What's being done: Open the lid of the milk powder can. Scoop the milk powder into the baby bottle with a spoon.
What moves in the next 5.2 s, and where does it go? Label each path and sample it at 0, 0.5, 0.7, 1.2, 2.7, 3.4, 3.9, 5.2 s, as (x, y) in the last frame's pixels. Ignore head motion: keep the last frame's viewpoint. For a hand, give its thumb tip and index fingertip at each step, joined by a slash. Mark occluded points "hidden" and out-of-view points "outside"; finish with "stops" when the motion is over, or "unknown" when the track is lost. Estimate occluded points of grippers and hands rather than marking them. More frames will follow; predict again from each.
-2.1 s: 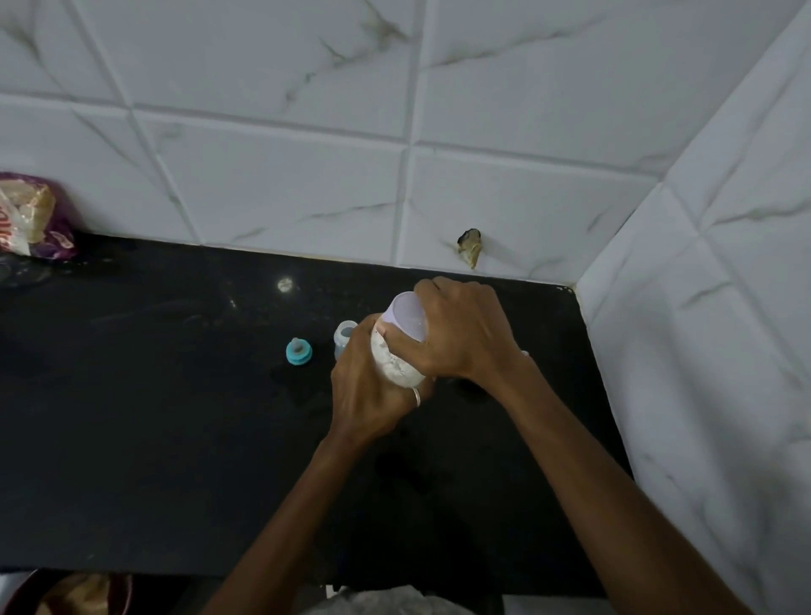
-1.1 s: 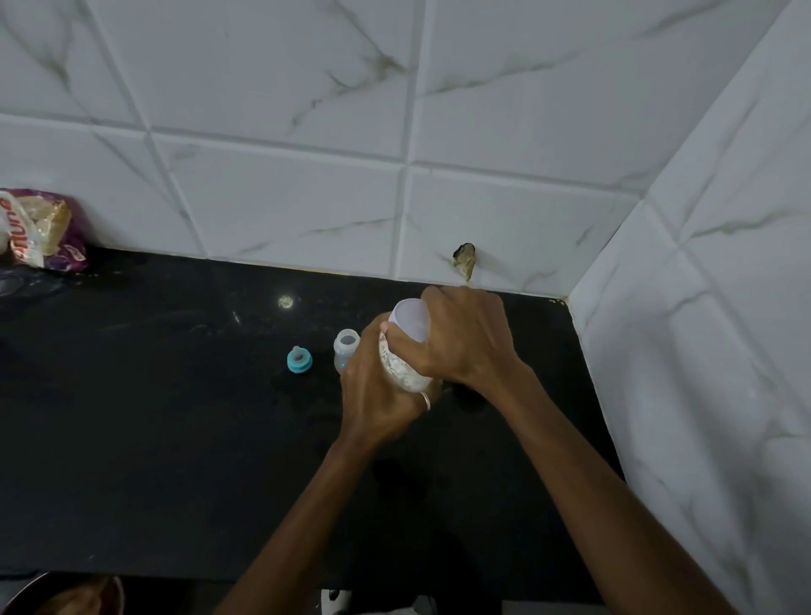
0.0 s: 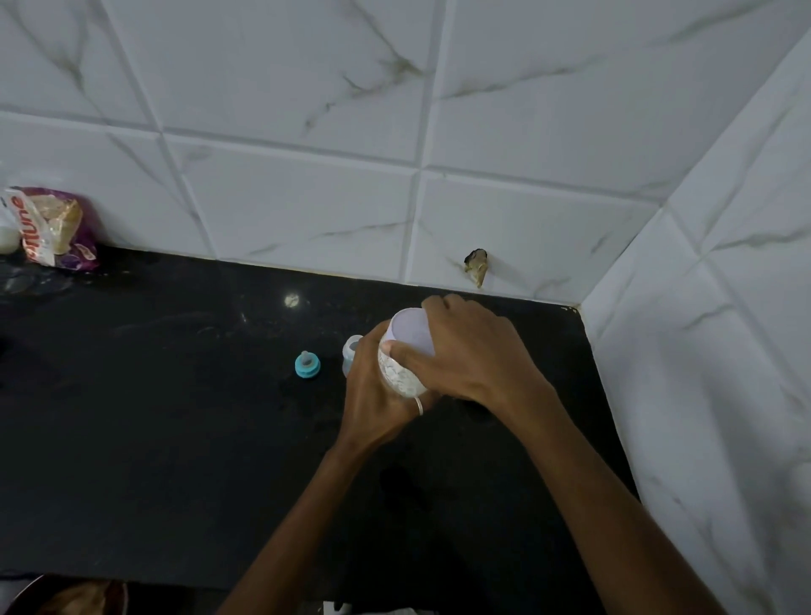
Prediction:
clear jar of milk powder: (403, 369) (402, 367) (406, 370) (401, 375) (394, 406) (401, 402) (401, 397) (422, 372)
round lavender lid: (411, 331) (415, 337) (416, 335) (444, 343) (444, 449) stops
pale green measuring scoop: hidden hidden hidden (415, 373) (408, 407) (410, 398) (423, 381) (445, 349)
left hand: (372, 353)/(349, 365) (402, 358)/(377, 337) (421, 406)/(401, 355) (433, 407)/(399, 347) (412, 420)/(394, 382) (409, 428)/(390, 380) (418, 415)/(400, 374) (406, 411)/(366, 379)
right hand: (391, 347)/(424, 305) (404, 363)/(406, 301) (387, 341)/(434, 299) (429, 363)/(444, 305) (425, 402)/(421, 397) (427, 401)/(417, 404) (448, 386)/(449, 378) (465, 365)/(468, 356)

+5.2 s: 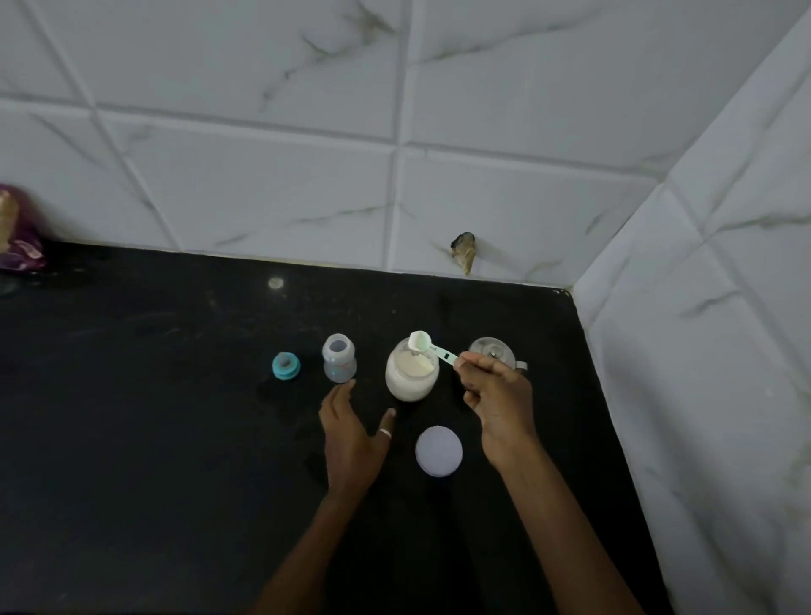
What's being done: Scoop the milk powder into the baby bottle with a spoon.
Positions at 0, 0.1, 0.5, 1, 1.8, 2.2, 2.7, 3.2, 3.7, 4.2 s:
pale green measuring scoop: (432, 349) (426, 347) (399, 353) (379, 274) (363, 276) (357, 287) (357, 289) (394, 279) (427, 351) (417, 358)
small clear baby bottle: (338, 358) (338, 358) (339, 356) (336, 318) (337, 304) (336, 306) (335, 308) (341, 315) (351, 345) (361, 356)
left hand: (394, 414)/(349, 381) (370, 400)/(321, 370) (358, 372)/(330, 345) (359, 335)/(329, 301) (364, 316)/(327, 281) (360, 319)/(325, 282) (360, 323)/(325, 285) (367, 329)/(333, 296) (375, 361)/(350, 329) (383, 374)/(358, 336)
right hand: (455, 366)/(458, 356) (448, 364)/(452, 354) (420, 369)/(422, 359) (411, 287)/(414, 276) (398, 280)/(392, 276) (390, 303)/(385, 299) (386, 312)/(386, 300) (431, 284)/(430, 276) (452, 342)/(445, 338) (428, 349)/(427, 345)

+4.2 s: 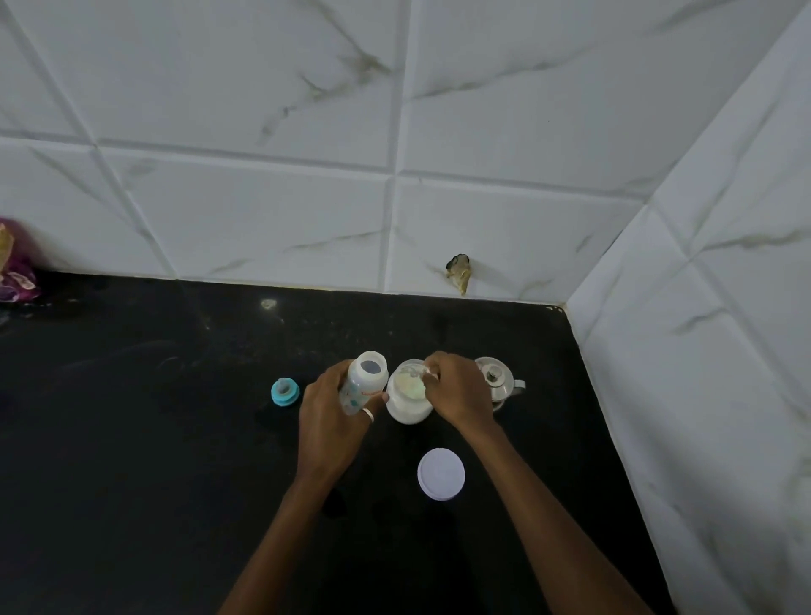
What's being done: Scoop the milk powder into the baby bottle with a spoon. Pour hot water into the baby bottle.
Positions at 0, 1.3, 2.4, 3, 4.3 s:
small clear baby bottle: (362, 382) (419, 402) (389, 343) (338, 345) (335, 348)
small steel kettle: (494, 383) (487, 387) (474, 295) (418, 294) (398, 290)
left hand: (385, 399)/(360, 362) (441, 420)/(413, 378) (416, 358)/(385, 316) (368, 360)/(328, 320) (363, 362)/(324, 324)
right hand: (427, 371)/(427, 367) (515, 367)/(511, 398) (486, 224)/(517, 260) (408, 212)/(464, 247) (365, 212)/(424, 229)

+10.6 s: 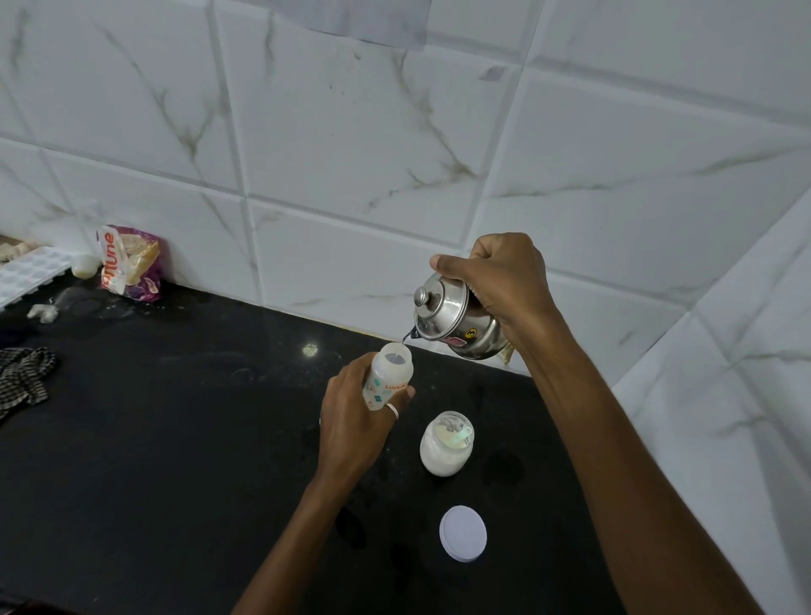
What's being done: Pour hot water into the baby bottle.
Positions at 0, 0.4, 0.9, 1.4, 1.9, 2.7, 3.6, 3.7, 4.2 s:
small clear baby bottle: (388, 375) (389, 377) (392, 375) (402, 371) (407, 376) (452, 418) (457, 438) (458, 439) (463, 451)
small steel kettle: (457, 316) (459, 317) (466, 322) (477, 330) (485, 352) (531, 427) (514, 452) stops
left hand: (409, 390)/(383, 356) (411, 392)/(383, 357) (415, 391)/(389, 357) (425, 386)/(400, 351) (430, 393)/(406, 358) (472, 442)/(453, 402) (476, 459)/(452, 420) (477, 460)/(454, 420) (482, 475)/(459, 431)
right hand: (435, 256)/(479, 274) (436, 258)/(478, 276) (445, 261)/(488, 280) (478, 273)/(517, 298) (492, 300)/(509, 320) (554, 399)/(558, 410) (534, 433)/(535, 434) (535, 435)/(535, 443) (541, 439)/(545, 447)

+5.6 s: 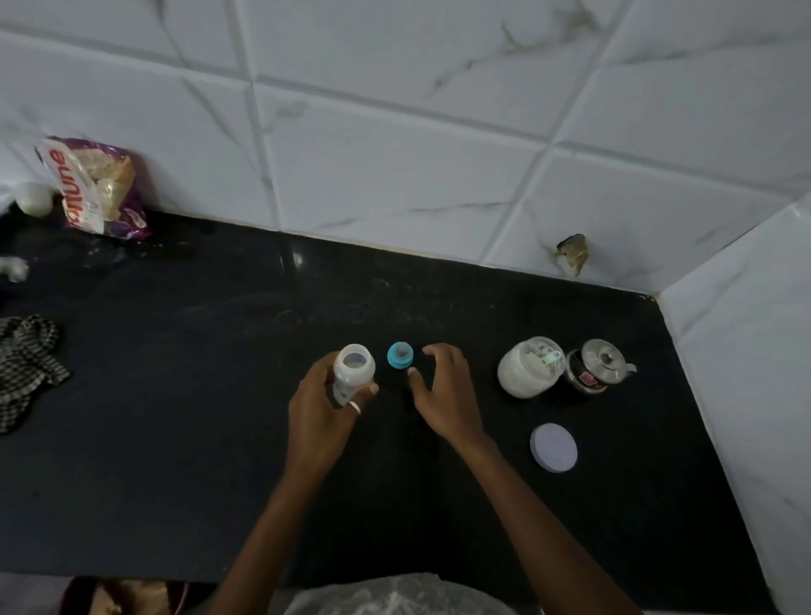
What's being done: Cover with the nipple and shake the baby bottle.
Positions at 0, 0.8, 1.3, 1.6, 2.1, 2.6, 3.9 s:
small clear baby bottle: (352, 373) (352, 358) (357, 331) (388, 281) (419, 247) (434, 257) (443, 267)
bottle nipple with blue ring: (400, 355) (393, 356) (402, 300) (429, 219) (454, 188) (456, 204) (464, 208)
left hand: (375, 390)/(347, 354) (373, 373)/(349, 342) (377, 347)/(354, 314) (414, 298)/(381, 254) (458, 259)/(414, 205) (474, 273)/(431, 212) (474, 273)/(441, 211)
right hand: (411, 372)/(423, 349) (396, 368)/(391, 340) (397, 307)/(400, 281) (419, 223)/(421, 194) (441, 200)/(438, 165) (443, 234)/(450, 157) (450, 231)/(478, 174)

